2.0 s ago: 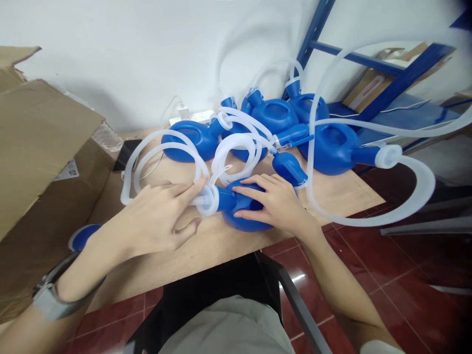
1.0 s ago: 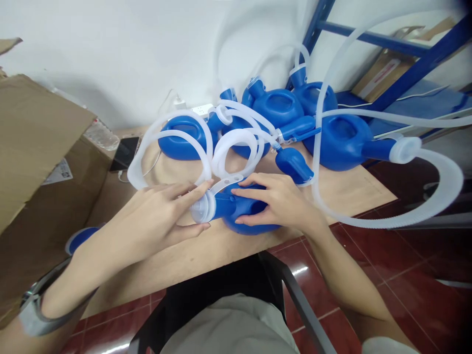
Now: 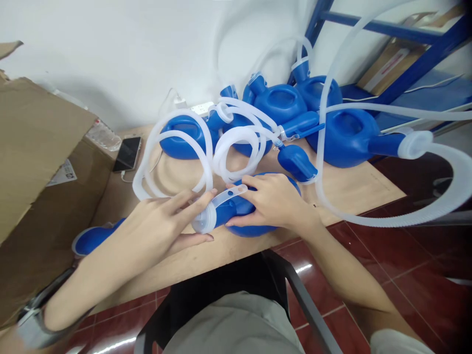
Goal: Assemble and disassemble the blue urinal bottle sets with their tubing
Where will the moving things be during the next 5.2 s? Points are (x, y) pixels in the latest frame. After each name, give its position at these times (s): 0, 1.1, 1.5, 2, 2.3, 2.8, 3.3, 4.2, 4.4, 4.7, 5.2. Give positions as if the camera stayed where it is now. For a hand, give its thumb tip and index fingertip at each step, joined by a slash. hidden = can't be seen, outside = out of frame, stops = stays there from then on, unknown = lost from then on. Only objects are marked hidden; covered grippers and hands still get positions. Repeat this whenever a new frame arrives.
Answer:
blue urinal bottle: (257, 208) (252, 214) (257, 212) (256, 211) (253, 211) (254, 211) (255, 211) (253, 218) (255, 223) (256, 223) (244, 207)
translucent white tube with cap: (182, 135) (177, 144) (181, 142) (181, 142) (179, 142) (179, 142) (179, 143) (177, 144) (178, 145) (178, 147) (164, 174)
left hand: (209, 234)/(216, 190) (220, 227)/(211, 194) (228, 221)/(230, 201) (228, 219)/(230, 206) (226, 219)/(231, 209) (228, 217)/(227, 217) (227, 216)/(225, 219) (226, 216)/(222, 221) (228, 217)/(221, 222) (221, 226)/(221, 202) unknown
right hand: (224, 222)/(229, 187) (234, 213)/(227, 168) (235, 202)/(231, 199) (237, 207)/(232, 204) (235, 215)/(231, 211) (236, 213)/(231, 211) (235, 212)/(231, 211) (233, 210)/(230, 212) (234, 213)/(230, 214) (234, 216)/(230, 214) (229, 199)/(230, 198)

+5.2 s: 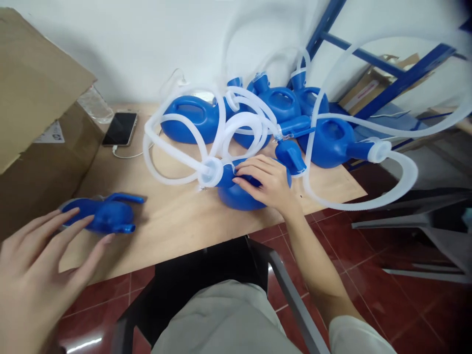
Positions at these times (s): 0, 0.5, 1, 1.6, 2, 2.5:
translucent white tube with cap: (171, 150) (171, 150) (171, 150) (171, 150) (173, 149) (175, 134)
blue funnel cup with handle: (103, 215) (109, 215) (139, 217) (131, 212) (136, 211) (147, 216)
right hand: (236, 178)/(235, 178) (237, 176)/(237, 176) (236, 185)/(237, 181) (188, 197)/(192, 186) (156, 205)/(168, 187) (155, 188)/(162, 182)

